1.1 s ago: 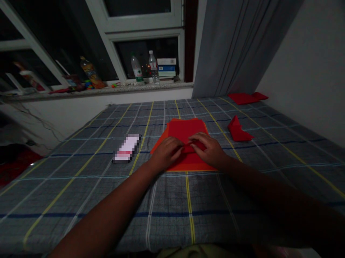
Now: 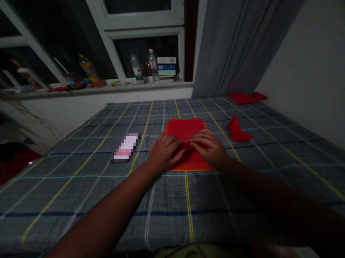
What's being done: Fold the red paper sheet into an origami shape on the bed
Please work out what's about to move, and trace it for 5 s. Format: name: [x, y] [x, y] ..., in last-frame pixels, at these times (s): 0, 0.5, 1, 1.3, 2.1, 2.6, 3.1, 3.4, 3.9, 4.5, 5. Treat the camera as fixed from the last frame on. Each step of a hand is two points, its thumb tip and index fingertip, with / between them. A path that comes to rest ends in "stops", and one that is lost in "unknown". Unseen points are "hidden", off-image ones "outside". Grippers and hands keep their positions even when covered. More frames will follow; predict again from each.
red paper sheet: [187, 146] [186, 146] [186, 147] [186, 147] [185, 142] [184, 141] [182, 135] [183, 135] [185, 140] stops
left hand: [183, 152]/[184, 144] [181, 149]/[185, 145] [181, 149]/[185, 145] [181, 150]/[185, 145] [174, 144]/[174, 142] [171, 145]/[172, 143] [170, 143]/[172, 140] [172, 149]/[173, 147] [174, 154]/[177, 154] stops
right hand: [191, 144]/[187, 144] [192, 143]/[190, 143] [192, 144]/[190, 143] [193, 145]/[190, 144] [196, 141]/[195, 143] [198, 140]/[193, 141] [197, 140]/[192, 140] [195, 148]/[191, 149] [196, 154]/[196, 158] stops

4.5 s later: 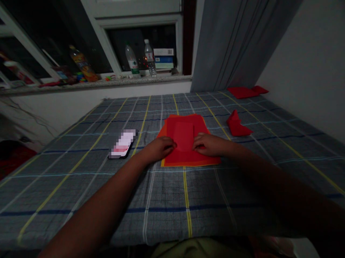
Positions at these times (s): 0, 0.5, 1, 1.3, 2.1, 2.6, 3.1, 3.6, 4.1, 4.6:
left hand: [173, 149]/[177, 149] [171, 149]/[175, 149] [171, 148]/[175, 148] [171, 148]/[175, 147] [171, 148]/[176, 142] [171, 149]/[175, 142] [174, 147]/[177, 146] stops
right hand: [196, 150]/[193, 153] [194, 149]/[193, 152] [194, 150]/[191, 151] [194, 150]/[191, 151] [194, 150]/[190, 152] [193, 149]/[187, 148] [196, 151]/[186, 145] [197, 150]/[189, 150] [194, 153]/[187, 148] [191, 145]/[188, 145]

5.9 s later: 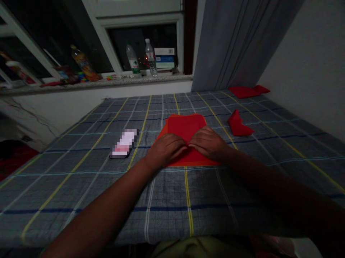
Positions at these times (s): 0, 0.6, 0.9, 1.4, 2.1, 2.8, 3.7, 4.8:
red paper sheet: [187, 143] [187, 144] [187, 144] [190, 148] [192, 150] [190, 150] [191, 151] [195, 146]
left hand: [184, 149]/[185, 145] [184, 150]/[187, 147] [184, 151]/[186, 147] [188, 159]/[189, 157] [189, 164]/[192, 165] [188, 161]/[192, 160] [188, 160]/[191, 162] [188, 159]/[188, 152]
right hand: [191, 146]/[189, 146] [190, 148]/[188, 148] [190, 148]/[188, 148] [192, 150]/[191, 153] [191, 152]/[183, 143] [190, 152]/[181, 145] [190, 149]/[182, 145] [204, 136]/[196, 135]

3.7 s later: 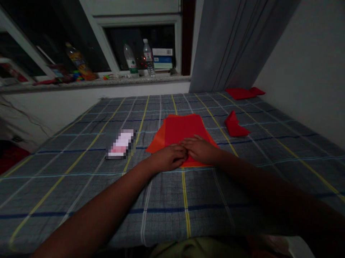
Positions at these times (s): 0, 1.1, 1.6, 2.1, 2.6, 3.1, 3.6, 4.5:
red paper sheet: [188, 152] [193, 147] [189, 149] [188, 148] [191, 139] [183, 138] [176, 137] [183, 140]
left hand: [185, 161]/[188, 163] [185, 160]/[186, 152] [183, 168]/[183, 150] [176, 154]/[179, 149] [176, 150]/[179, 149] [171, 142]/[170, 145] [165, 136]/[165, 139] [178, 153]/[183, 149]
right hand: [188, 150]/[179, 145] [202, 137]/[193, 135] [203, 149]/[192, 144] [204, 143]/[194, 140] [212, 128]/[204, 130] [189, 153]/[180, 150] [187, 159]/[177, 145] [200, 148]/[191, 149]

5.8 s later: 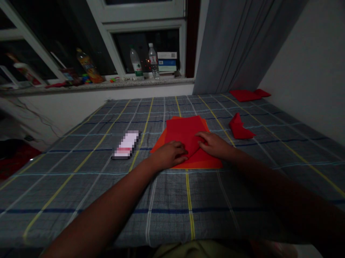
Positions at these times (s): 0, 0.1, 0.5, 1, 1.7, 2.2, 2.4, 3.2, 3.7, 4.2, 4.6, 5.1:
left hand: [187, 159]/[188, 155] [187, 159]/[188, 154] [189, 157]/[187, 153] [188, 154]/[185, 153] [188, 160]/[183, 151] [185, 159]/[183, 151] [185, 159]/[184, 147] [185, 157]/[184, 149] [185, 158]/[185, 145] stops
right hand: [199, 142]/[193, 136] [198, 142]/[192, 135] [195, 143]/[190, 140] [192, 151]/[186, 146] [190, 154]/[187, 148] [190, 153]/[186, 148] [190, 152]/[186, 147] [189, 153]/[186, 146] [189, 153]/[187, 147] [189, 156]/[187, 151] [189, 158]/[185, 153] [195, 157]/[194, 157]

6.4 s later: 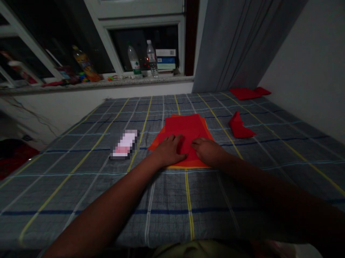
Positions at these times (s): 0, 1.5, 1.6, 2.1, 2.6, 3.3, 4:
right hand: [196, 150]/[191, 148] [206, 138]/[202, 135] [199, 140]/[194, 134] [190, 152]/[184, 143] stops

